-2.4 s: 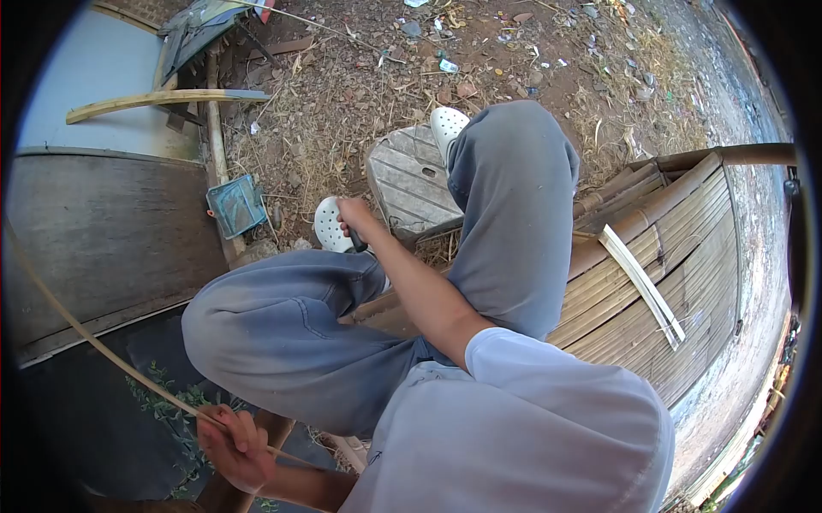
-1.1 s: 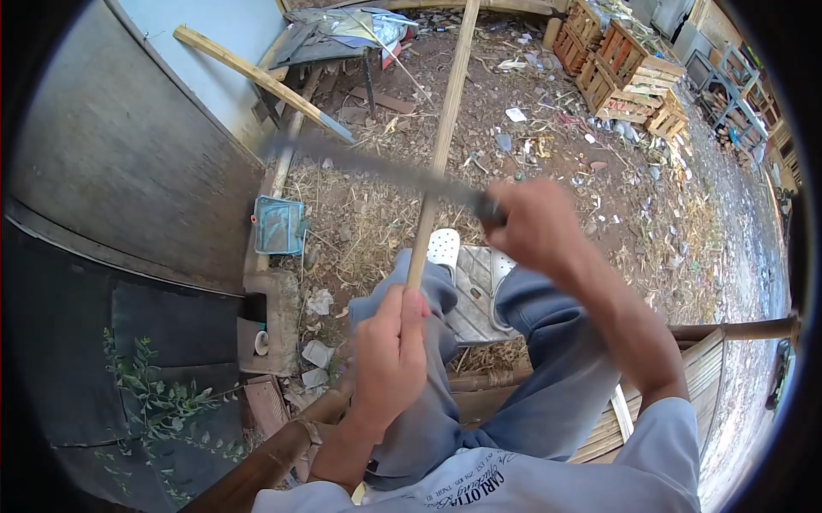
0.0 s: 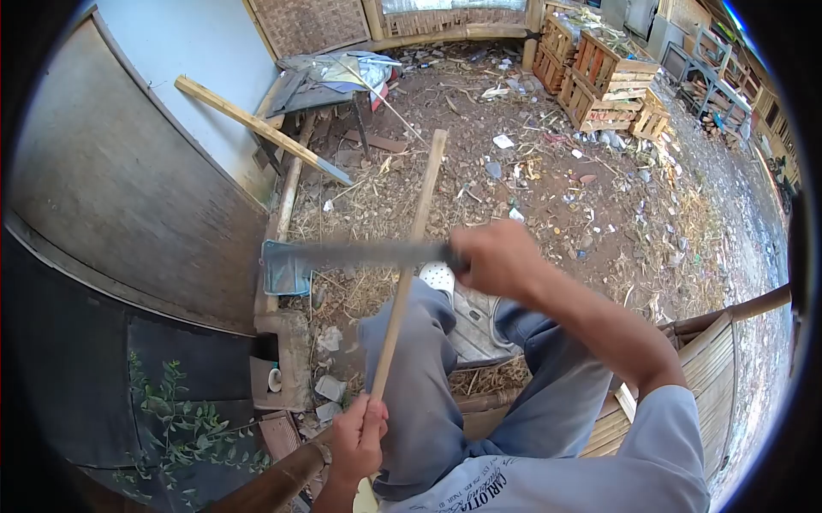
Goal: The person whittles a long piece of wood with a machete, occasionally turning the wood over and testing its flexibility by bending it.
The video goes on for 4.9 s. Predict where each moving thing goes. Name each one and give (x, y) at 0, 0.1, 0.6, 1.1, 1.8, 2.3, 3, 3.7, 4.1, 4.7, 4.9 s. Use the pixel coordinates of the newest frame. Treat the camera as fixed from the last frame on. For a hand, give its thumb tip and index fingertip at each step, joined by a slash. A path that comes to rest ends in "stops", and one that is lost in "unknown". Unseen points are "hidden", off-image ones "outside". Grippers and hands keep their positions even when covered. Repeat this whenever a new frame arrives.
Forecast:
machete with black handle: (383, 254) (392, 213) (397, 214) (517, 122) (560, 140) (455, 180) (472, 109) (456, 178) (561, 147) (434, 234) (467, 166)
long thin wooden strip: (403, 289) (403, 284) (414, 289) (461, 304) (488, 222) (457, 226) (450, 228) (458, 238) (463, 278) (459, 275) (455, 280)
left hand: (375, 396)/(381, 415) (373, 403)/(381, 422) (381, 414)/(391, 434) (395, 419)/(402, 438) (486, 228)/(487, 253) (452, 229)/(454, 268) (447, 236)/(444, 274) (456, 242)/(449, 273) (456, 290)/(461, 301) (448, 283)/(461, 301) (446, 288)/(457, 304)
right hand: (455, 255)/(466, 245) (458, 253)/(469, 241) (463, 264)/(465, 255) (497, 175)/(503, 199) (529, 164)/(507, 191) (520, 205)/(523, 198) (506, 177)/(515, 175) (514, 204)/(523, 207) (534, 220)/(542, 244) (497, 262)/(507, 258) (493, 253)/(501, 250)

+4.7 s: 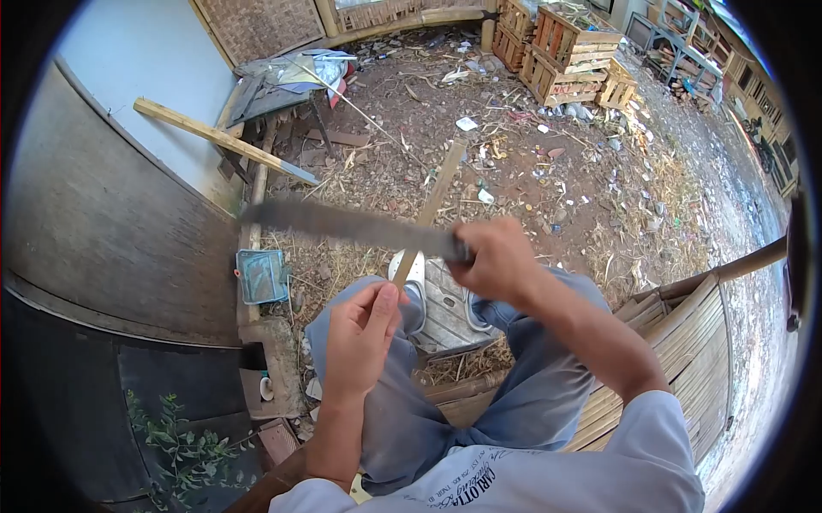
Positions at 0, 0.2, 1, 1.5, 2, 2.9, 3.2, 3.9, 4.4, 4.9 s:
machete with black handle: (379, 231) (407, 157) (510, 152) (554, 176) (619, 171) (369, 220) (362, 232) (376, 237) (369, 236) (400, 204)
long thin wooden strip: (403, 272) (401, 278) (411, 282) (464, 288) (454, 274) (402, 200) (390, 202) (415, 204) (403, 197) (273, 250)
left hand: (391, 281)/(410, 298) (392, 286)/(407, 301) (402, 295)/(407, 283) (462, 310)/(455, 266) (346, 376)/(350, 378) (395, 286)/(401, 280) (384, 286)/(395, 280) (394, 293)/(401, 287) (391, 287)/(401, 282) (358, 272)/(357, 254)
right hand: (448, 252)/(458, 247) (443, 244)/(452, 239) (475, 185)/(451, 194) (502, 201)/(485, 187) (609, 152)/(580, 151) (431, 209)/(448, 222) (398, 259)/(415, 262) (411, 268)/(422, 270) (404, 263)/(419, 267) (389, 242)/(395, 241)

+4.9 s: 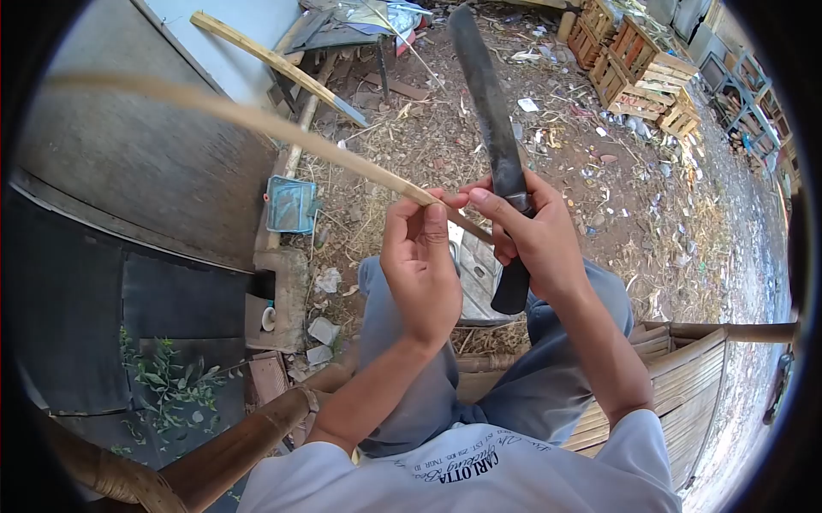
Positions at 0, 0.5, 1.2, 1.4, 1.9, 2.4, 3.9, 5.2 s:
machete with black handle: (501, 147) (512, 122) (515, 109) (527, 112) (446, 175) (427, 206) (536, 80) (589, 154)
long thin wooden strip: (347, 159) (402, 215) (468, 216) (444, 205) (379, 243) (454, 202) (463, 263) (469, 253)
left hand: (441, 205)/(440, 187) (413, 178)/(399, 151) (464, 221)/(468, 226) (439, 207)/(454, 218) (381, 251)/(396, 252) (449, 235)/(451, 248) (449, 254)/(452, 290) (461, 250)/(457, 290)
right hand: (483, 182)/(482, 184) (526, 174)/(531, 175) (528, 144)/(524, 116) (544, 139)/(532, 132) (475, 199)/(452, 168) (462, 226)/(499, 225) (546, 110)/(554, 143) (592, 111)/(577, 152)

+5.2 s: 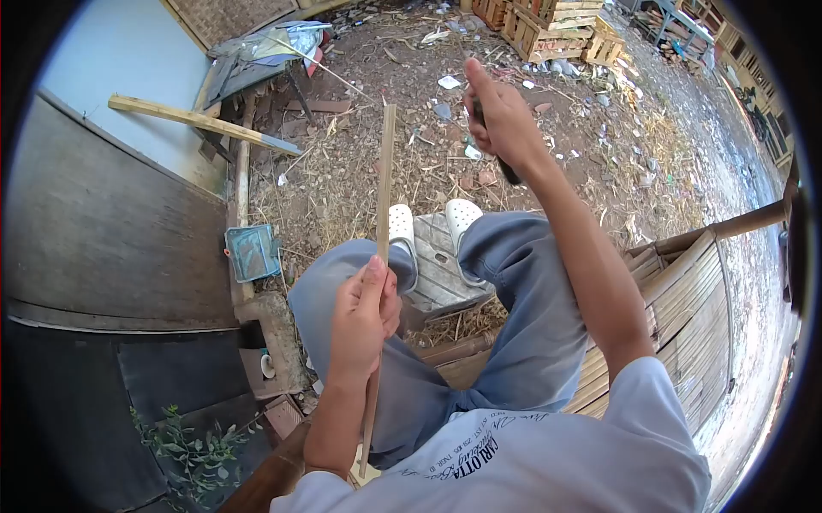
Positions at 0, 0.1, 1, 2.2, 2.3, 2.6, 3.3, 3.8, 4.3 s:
machete with black handle: (478, 109) (478, 91) (592, 102) (472, 131) (428, 157) (402, 173) (395, 186) (326, 266) (362, 213)
long thin wooden strip: (383, 250) (384, 243) (391, 188) (357, 227) (357, 223) (348, 216) (345, 229) (323, 227) (331, 250)
left hand: (374, 250)/(385, 289) (374, 249)/(389, 284) (270, 288)/(271, 289) (283, 330)/(286, 325) (284, 328)/(288, 325) (284, 328)/(284, 323) (293, 332)/(294, 327) (295, 333)/(305, 334) (322, 347)/(331, 360)
right hand: (462, 65)/(468, 112) (484, 73)/(474, 127) (561, 73)/(564, 80) (481, 123)/(476, 139) (440, 160)/(444, 178) (399, 194)/(411, 208) (407, 190)/(418, 201) (357, 275)/(374, 278) (379, 237)/(379, 218)

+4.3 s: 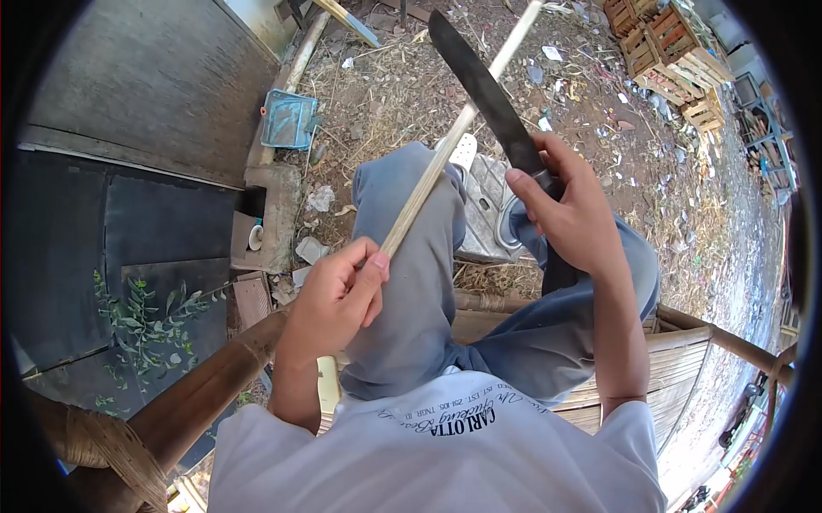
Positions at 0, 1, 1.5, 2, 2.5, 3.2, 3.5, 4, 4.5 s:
machete with black handle: (507, 128) (619, 128) (507, 123) (467, 174) (473, 178) (452, 196) (493, 147) (458, 213) (635, 91)
long thin wooden strip: (447, 147) (574, 172) (552, 134) (539, 148) (543, 149) (534, 158) (538, 154) (558, 158) (559, 157)
left hand: (383, 255)/(383, 274) (555, 212)/(550, 244) (529, 190)/(528, 214) (524, 205)/(506, 236) (514, 218)/(509, 226) (506, 234)/(499, 240) (511, 241)/(505, 254) (507, 231)/(510, 265) (495, 248)/(501, 283)
right hand: (519, 164)/(520, 144) (607, 136)/(585, 141) (557, 179)/(552, 196) (511, 203)/(552, 211) (512, 210)/(552, 217) (507, 225)/(544, 226) (528, 175)/(561, 199) (516, 237)/(547, 236) (645, 97)/(609, 134)

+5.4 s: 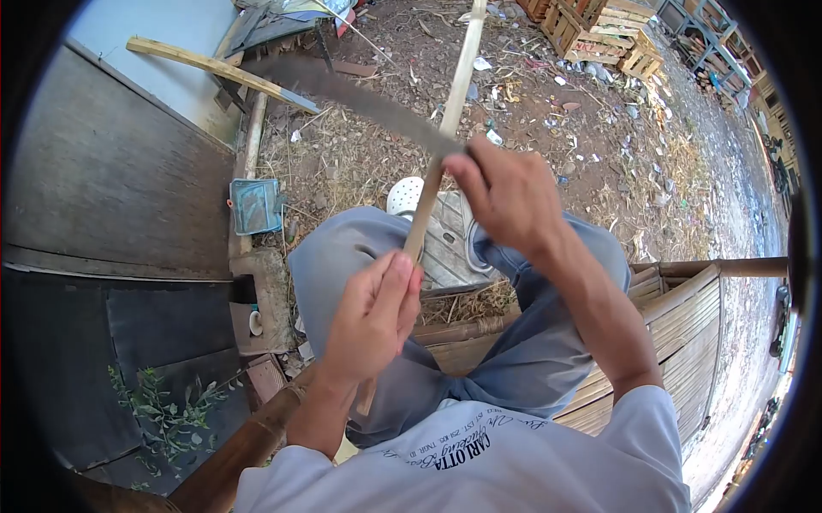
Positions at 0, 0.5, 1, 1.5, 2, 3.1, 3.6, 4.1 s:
machete with black handle: (398, 119) (402, 100) (507, 69) (556, 96) (351, 218) (475, 101) (357, 180) (342, 210)
long thin wooden strip: (430, 186) (417, 192) (435, 191) (462, 207) (394, 212) (406, 246) (384, 235) (385, 263)
left hand: (396, 248)/(413, 283) (388, 307)/(395, 334) (382, 354)/(390, 371) (413, 329)/(420, 348) (383, 241)/(407, 267) (392, 268)/(405, 306) (370, 255)/(391, 293) (376, 280)/(386, 316)
right hand: (440, 160)/(477, 170) (438, 128)/(474, 148) (499, 63)/(496, 107) (499, 99)/(510, 98) (395, 232)/(420, 231) (498, 96)/(462, 151) (407, 197)/(457, 188) (393, 221)/(433, 210)

